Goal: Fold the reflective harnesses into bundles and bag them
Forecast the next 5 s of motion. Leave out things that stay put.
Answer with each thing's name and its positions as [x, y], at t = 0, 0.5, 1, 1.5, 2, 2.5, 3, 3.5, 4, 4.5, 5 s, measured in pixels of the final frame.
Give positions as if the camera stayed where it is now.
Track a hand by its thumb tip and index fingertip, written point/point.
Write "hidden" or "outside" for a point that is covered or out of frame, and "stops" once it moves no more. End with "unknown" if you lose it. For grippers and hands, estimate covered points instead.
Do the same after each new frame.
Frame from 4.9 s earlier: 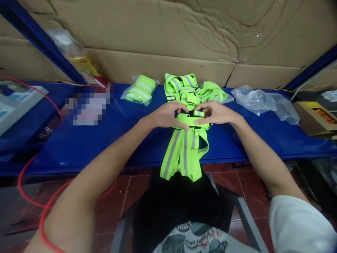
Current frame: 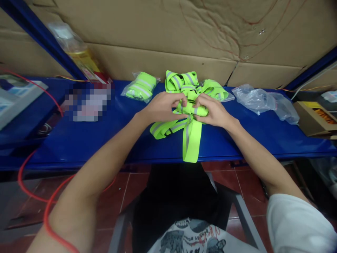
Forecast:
neon yellow reflective harness: [189, 119] [185, 125] [186, 119] [185, 120] [183, 118] [182, 118] [182, 119] [182, 120] [180, 121] [184, 114] [193, 93]
left hand: [186, 117]/[184, 108] [176, 117]/[177, 115] [181, 112]/[172, 110] [179, 123]/[166, 118] [180, 122]/[173, 111] [181, 121]/[178, 116] [174, 118]/[172, 111] [176, 122]/[178, 112] [173, 125]/[176, 112] [176, 122]/[178, 105] [189, 87]/[189, 90]
right hand: [195, 117]/[197, 110] [188, 128]/[187, 118] [189, 125]/[193, 109] [187, 128]/[192, 108] [185, 126]/[191, 110] [187, 124]/[187, 108] [183, 117]/[182, 108] [183, 126]/[182, 113] [179, 126]/[181, 109] [182, 127]/[184, 109] [187, 108]/[197, 90]

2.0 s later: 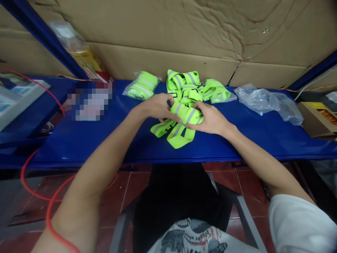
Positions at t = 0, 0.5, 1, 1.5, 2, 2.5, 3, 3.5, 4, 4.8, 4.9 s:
neon yellow reflective harness: [184, 118] [184, 117] [183, 119] [184, 119] [181, 120] [185, 114] [194, 93] [189, 96] [176, 96] [187, 119] [187, 118]
clear plastic bag: [256, 98] [256, 98] [256, 98] [256, 98] [256, 98] [256, 98] [256, 98] [256, 98] [256, 98] [255, 98] [250, 78]
left hand: [181, 122]/[174, 111] [183, 121]/[179, 115] [176, 118]/[173, 111] [177, 122]/[180, 111] [174, 124]/[178, 111] [178, 122]/[180, 105] [191, 87]/[190, 90] unknown
right hand: [187, 126]/[192, 110] [188, 124]/[189, 108] [184, 117]/[184, 107] [184, 126]/[184, 113] [180, 126]/[182, 109] [184, 126]/[185, 108] [188, 108]/[199, 89] [184, 113]/[193, 91] [179, 120]/[176, 92] [243, 85]/[242, 86] [242, 78]/[242, 75]

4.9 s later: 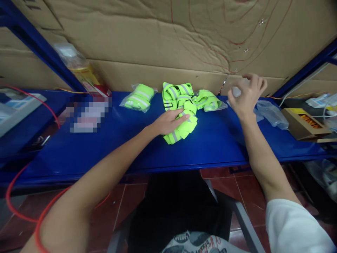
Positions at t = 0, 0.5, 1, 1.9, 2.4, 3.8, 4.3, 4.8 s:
neon yellow reflective harness: [182, 126] [183, 128] [182, 126] [179, 128] [185, 134] [178, 124] [184, 120] [182, 119]
clear plastic bag: [237, 89] [200, 94] [202, 96] [188, 102] [190, 103] [194, 92] [199, 83] [193, 88]
left hand: [191, 115]/[185, 121] [191, 116]/[185, 123] [188, 114]/[179, 122] [185, 113]/[182, 120] [193, 128]/[184, 129] [185, 109]/[180, 108] [186, 109]/[182, 105] [185, 107]/[180, 104]
right hand: [230, 89]/[230, 86] [194, 109]/[198, 106] [201, 106]/[200, 105] [197, 112]/[194, 111] [192, 109]/[194, 110] [188, 116]/[186, 111] [194, 105]/[191, 98] [191, 106]/[185, 103]

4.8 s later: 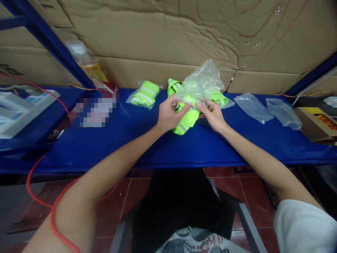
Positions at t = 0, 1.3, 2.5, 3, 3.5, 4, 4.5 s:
neon yellow reflective harness: [187, 116] [185, 115] [194, 104] [197, 99] [195, 99] [191, 95] [195, 101]
clear plastic bag: [200, 84] [194, 94] [199, 79] [202, 74] [198, 76] [193, 81] [196, 89]
left hand: [191, 104]/[185, 101] [189, 103]/[178, 105] [193, 109]/[185, 102] [195, 117]/[188, 98] [196, 113]/[189, 100] [194, 105]/[187, 97] [194, 109]/[187, 91]
right hand: [196, 103]/[191, 101] [189, 112]/[187, 115] [195, 105]/[194, 104] [199, 99]/[200, 104] [199, 100]/[206, 91] [191, 114]/[197, 94] [197, 107]/[204, 100]

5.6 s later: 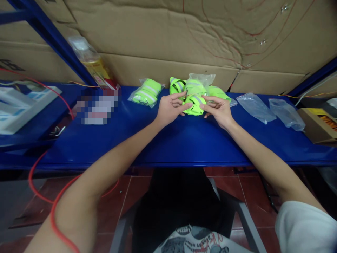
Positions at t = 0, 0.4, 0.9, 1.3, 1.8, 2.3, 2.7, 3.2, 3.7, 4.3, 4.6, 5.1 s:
clear plastic bag: [198, 86] [191, 89] [196, 88] [195, 88] [196, 88] [195, 88] [195, 91] [196, 93] [194, 93] stops
left hand: [195, 107]/[188, 94] [193, 102]/[186, 101] [196, 113]/[194, 95] [193, 107]/[190, 93] [189, 102]/[188, 97] [187, 102]/[184, 93] [186, 103]/[189, 97] [194, 107]/[190, 95] [193, 107]/[192, 96] [195, 110]/[192, 97] [194, 111]/[191, 96] [198, 110]/[190, 98]
right hand: [198, 108]/[200, 98] [198, 104]/[200, 99] [205, 97]/[207, 97] [198, 109]/[204, 94] [198, 108]/[205, 96] [197, 107]/[203, 100] [198, 105]/[204, 105] [198, 104]/[206, 105] [199, 106]/[206, 107] [197, 109]/[200, 94] [197, 110]/[200, 92] [197, 108]/[200, 97]

